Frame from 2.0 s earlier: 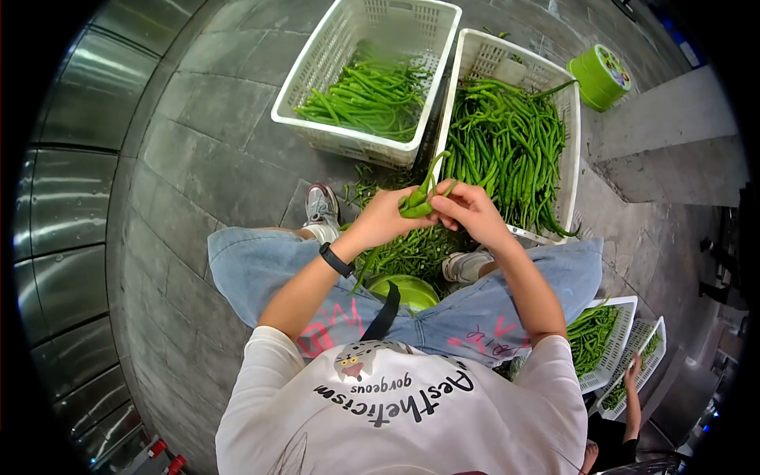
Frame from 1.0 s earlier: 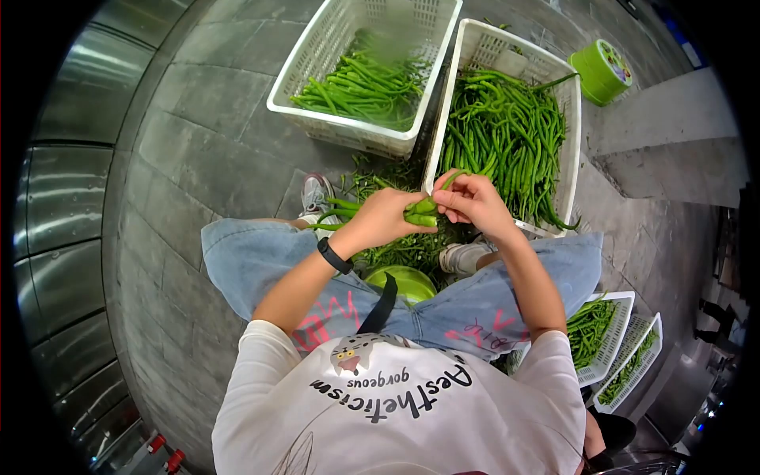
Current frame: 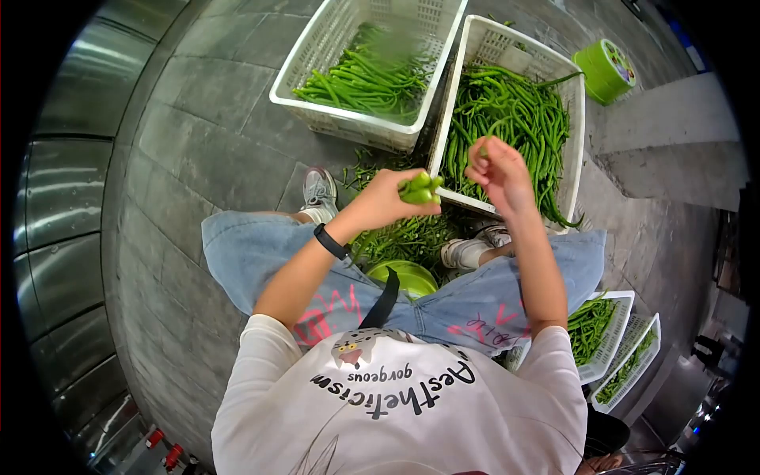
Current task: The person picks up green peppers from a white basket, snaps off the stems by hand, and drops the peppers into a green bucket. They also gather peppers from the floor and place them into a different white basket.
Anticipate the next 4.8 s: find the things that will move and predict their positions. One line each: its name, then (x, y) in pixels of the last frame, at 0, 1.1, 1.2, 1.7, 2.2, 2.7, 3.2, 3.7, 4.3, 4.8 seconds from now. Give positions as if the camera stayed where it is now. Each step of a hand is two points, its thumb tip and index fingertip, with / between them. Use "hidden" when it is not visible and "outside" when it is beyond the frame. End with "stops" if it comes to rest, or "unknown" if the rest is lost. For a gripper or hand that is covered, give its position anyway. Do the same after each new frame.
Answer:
bunch of long green peppers: (417, 190) (439, 174) (440, 176) (441, 181) (476, 166) (500, 159) (502, 158) (501, 165) (516, 147) (453, 168)
left hand: (435, 211)/(432, 188) (399, 151)/(401, 141) (396, 156)/(399, 144) (398, 180)/(399, 170) (404, 178)/(403, 174) (426, 189)/(442, 177) (424, 194)/(416, 197) (436, 235)/(440, 230) (387, 146)/(411, 150) (373, 150)/(403, 141)
right hand: (488, 144)/(481, 154) (419, 186)/(419, 179) (421, 189)/(422, 190) (421, 188)/(421, 190) (480, 140)/(469, 133) (524, 133)/(517, 132) (529, 133)/(522, 135) (512, 129)/(506, 134) (548, 126)/(544, 118) (408, 169)/(427, 137)

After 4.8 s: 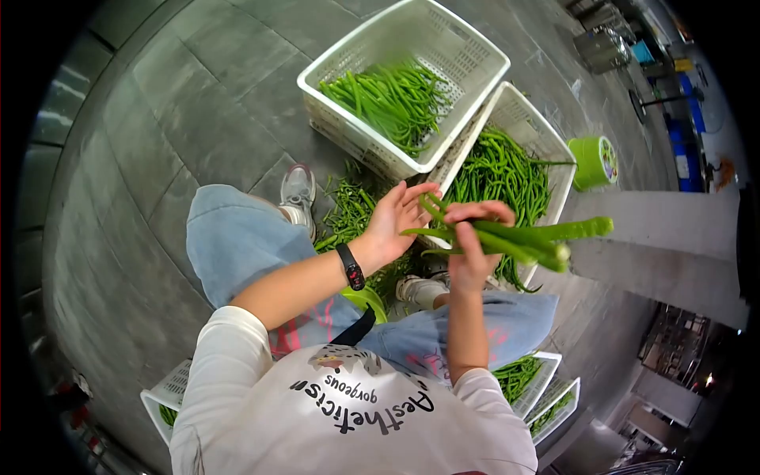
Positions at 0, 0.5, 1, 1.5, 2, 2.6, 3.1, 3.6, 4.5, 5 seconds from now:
bunch of long green peppers: (499, 237) (437, 84) (384, 84) hidden hidden hidden hidden hidden hidden hidden
bunch of long green peppers: hidden hidden hidden hidden hidden (529, 211) (565, 204) (497, 239) (488, 231) (478, 246)
left hand: (403, 183)/(431, 184) (393, 172)/(410, 175) (369, 132)/(399, 133) (410, 148)/(430, 150) (431, 181)/(442, 181) (442, 194)/(450, 197) (455, 209)/(461, 213) (464, 234)/(501, 239) (458, 240)/(462, 226) (452, 187)/(453, 195)
right hand: (460, 224)/(485, 204) (414, 104)/(422, 108) (398, 108)/(405, 86) (482, 131)/(482, 125) (466, 210)/(490, 216) (515, 217)/(535, 217) (556, 209)/(566, 213) (508, 211)/(487, 215) (483, 232)/(478, 236) (464, 242)/(460, 244)

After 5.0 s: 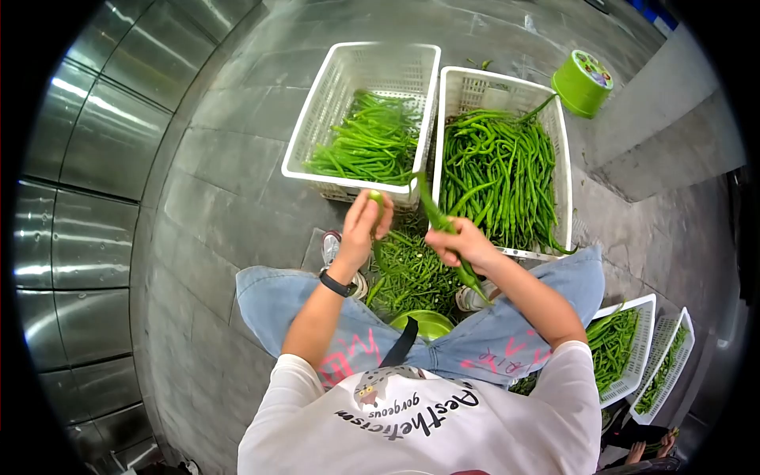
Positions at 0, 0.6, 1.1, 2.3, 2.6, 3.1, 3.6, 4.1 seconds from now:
bunch of long green peppers: (446, 233) (436, 240) (426, 228) (452, 229) (460, 220) (453, 225) (461, 223) (422, 250)
left hand: (375, 201)/(389, 205) (372, 195)/(372, 194) (387, 209)/(387, 201) (387, 217)/(388, 210) (436, 247)/(438, 242) (439, 253)/(431, 251) (431, 263)/(433, 250) (430, 271)/(449, 252)
right hand: (428, 236)/(430, 240) (425, 232)/(418, 235) (422, 245)/(428, 224) (447, 202)/(442, 205) (466, 190)/(463, 185) (451, 202)/(443, 212) (460, 191)/(450, 205) (429, 227)/(424, 247)

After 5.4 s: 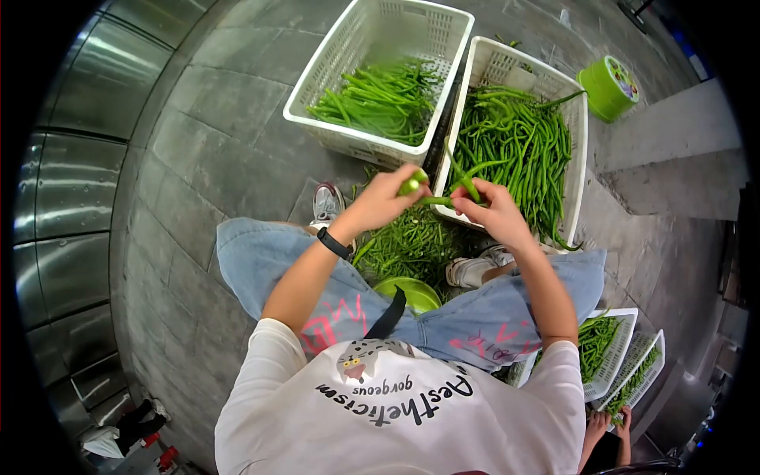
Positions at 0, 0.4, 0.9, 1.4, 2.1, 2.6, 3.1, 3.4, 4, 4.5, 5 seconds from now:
bunch of long green peppers: (437, 192) (427, 202) (362, 179) (347, 169) (360, 179) (367, 174) (325, 172) (404, 183) (438, 194) (418, 198) (357, 156)
left hand: (424, 190)/(423, 182) (436, 212)/(441, 209) (336, 127)/(350, 125) (305, 124)/(315, 122) (325, 134)/(337, 133) (325, 134)/(337, 133) (307, 120)/(317, 119) (420, 191)/(412, 186) (448, 206)/(449, 185) (433, 209)/(437, 197) (381, 148)/(377, 135)
right hand: (456, 204)/(455, 201) (454, 202)/(451, 204) (443, 249)/(444, 239) (431, 219)/(428, 225) (428, 221)/(423, 221) (442, 197)/(442, 202) (413, 214)/(409, 229) (430, 186)/(424, 194) (475, 186)/(468, 187) (449, 182)/(445, 193) (431, 232)/(433, 230)

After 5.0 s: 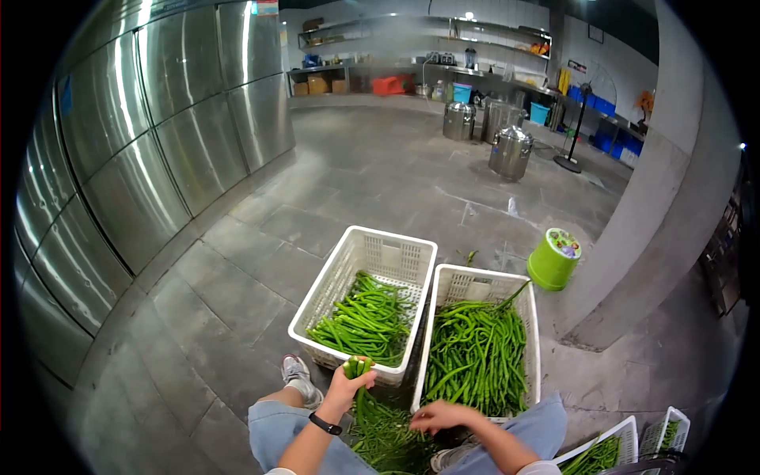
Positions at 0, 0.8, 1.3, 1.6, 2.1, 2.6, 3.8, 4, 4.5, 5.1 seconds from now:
bunch of long green peppers: (357, 378) (370, 383) (387, 382) (375, 368) (404, 395) (403, 398) (369, 387) (374, 382) (374, 381) (406, 407)
long green pepper: hidden (473, 382) (422, 361) (402, 389) (426, 383) hidden hidden hidden hidden hidden
small handful of green peppers: hidden hidden hidden hidden hidden hidden hidden hidden (488, 361) (438, 416)
left hand: (374, 373)/(370, 363) (381, 369)/(379, 366) (400, 372)/(398, 365) (386, 359)/(382, 356) (407, 395)/(421, 381) (417, 403)/(417, 394) (371, 369)/(372, 363) (374, 364)/(373, 360) (385, 369)/(383, 358) (410, 424)/(432, 407)
right hand: (412, 426)/(414, 426) (474, 368)/(481, 367) (428, 375)/(428, 367) (407, 394)/(402, 386) (433, 383)/(433, 393) (425, 400)/(424, 408) (434, 448)/(423, 431) (485, 372)/(495, 359) (491, 346)/(486, 352) (428, 405)/(422, 412)

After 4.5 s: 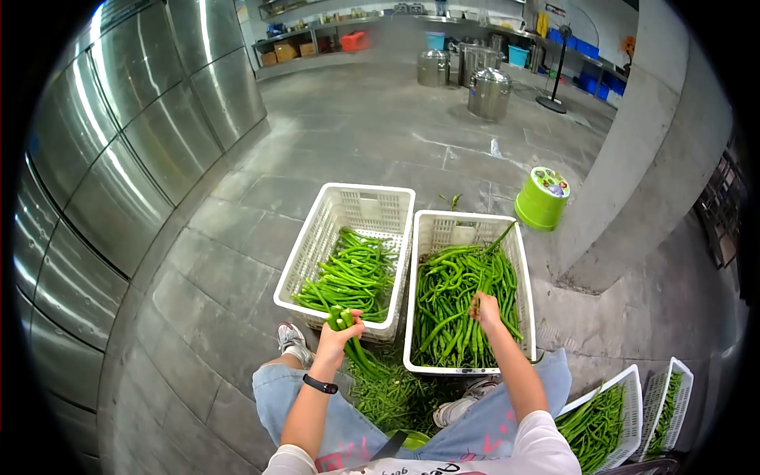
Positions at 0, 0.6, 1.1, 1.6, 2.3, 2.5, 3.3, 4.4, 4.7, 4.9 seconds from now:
bunch of long green peppers: (351, 340) (386, 365) (389, 372) (392, 375) (391, 382) (386, 381) (375, 360) (373, 363) (344, 345) (331, 344)
small handful of green peppers: (477, 309) (422, 372) (421, 371) (424, 378) (415, 390) (413, 398) (402, 363) hidden hidden hidden
left hand: (362, 326)/(359, 315) (393, 382)/(412, 364) (401, 378)/(405, 361) (408, 387)/(403, 371) (404, 394)/(403, 380) (401, 397)/(400, 384) (390, 371)/(385, 354) (392, 369)/(390, 359) (325, 314)/(333, 311) (301, 312)/(308, 306)
right hand: (478, 292)/(474, 299) (409, 362)/(405, 369) (415, 358)/(413, 364) (415, 374)/(416, 373) (406, 395)/(418, 388) (407, 393)/(410, 393) (398, 376)/(401, 376) (404, 370)/(413, 388) (398, 411)/(409, 406) (417, 417)/(408, 406)

